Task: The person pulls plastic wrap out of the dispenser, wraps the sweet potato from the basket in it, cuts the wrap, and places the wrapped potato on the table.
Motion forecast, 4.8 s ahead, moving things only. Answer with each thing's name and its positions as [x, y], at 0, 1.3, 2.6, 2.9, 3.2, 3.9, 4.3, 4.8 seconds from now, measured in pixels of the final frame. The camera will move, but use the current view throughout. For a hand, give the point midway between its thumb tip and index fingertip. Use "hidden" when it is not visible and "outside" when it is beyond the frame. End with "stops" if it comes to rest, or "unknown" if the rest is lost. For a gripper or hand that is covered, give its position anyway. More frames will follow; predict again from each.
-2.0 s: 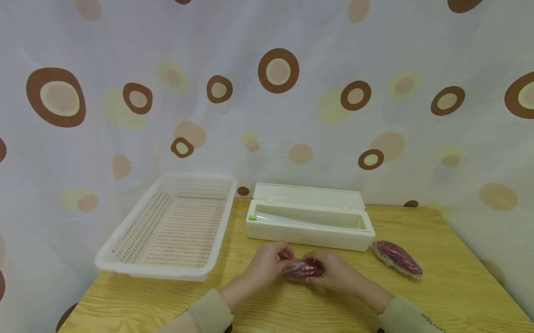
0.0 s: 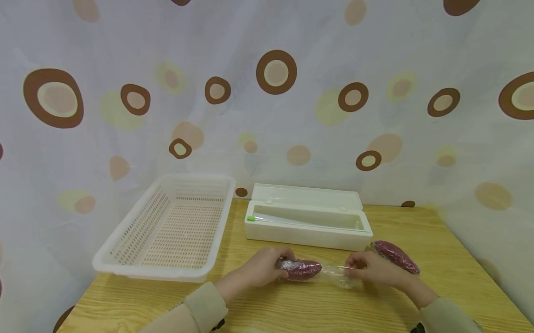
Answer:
purple sweet potato in plastic wrap: [300, 269] [299, 269] [300, 266] [302, 266] [302, 267] [304, 268] [304, 269] [311, 270]
right hand: [348, 267] [314, 251] [305, 263] [306, 262] [308, 263] [309, 264] [306, 266] [314, 266]

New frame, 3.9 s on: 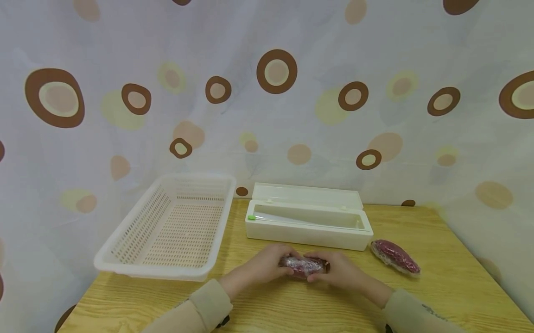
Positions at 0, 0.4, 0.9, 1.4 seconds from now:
purple sweet potato in plastic wrap: [305, 266] [305, 268] [311, 269] [329, 266]
right hand: [310, 263] [307, 265] [315, 264] [329, 261]

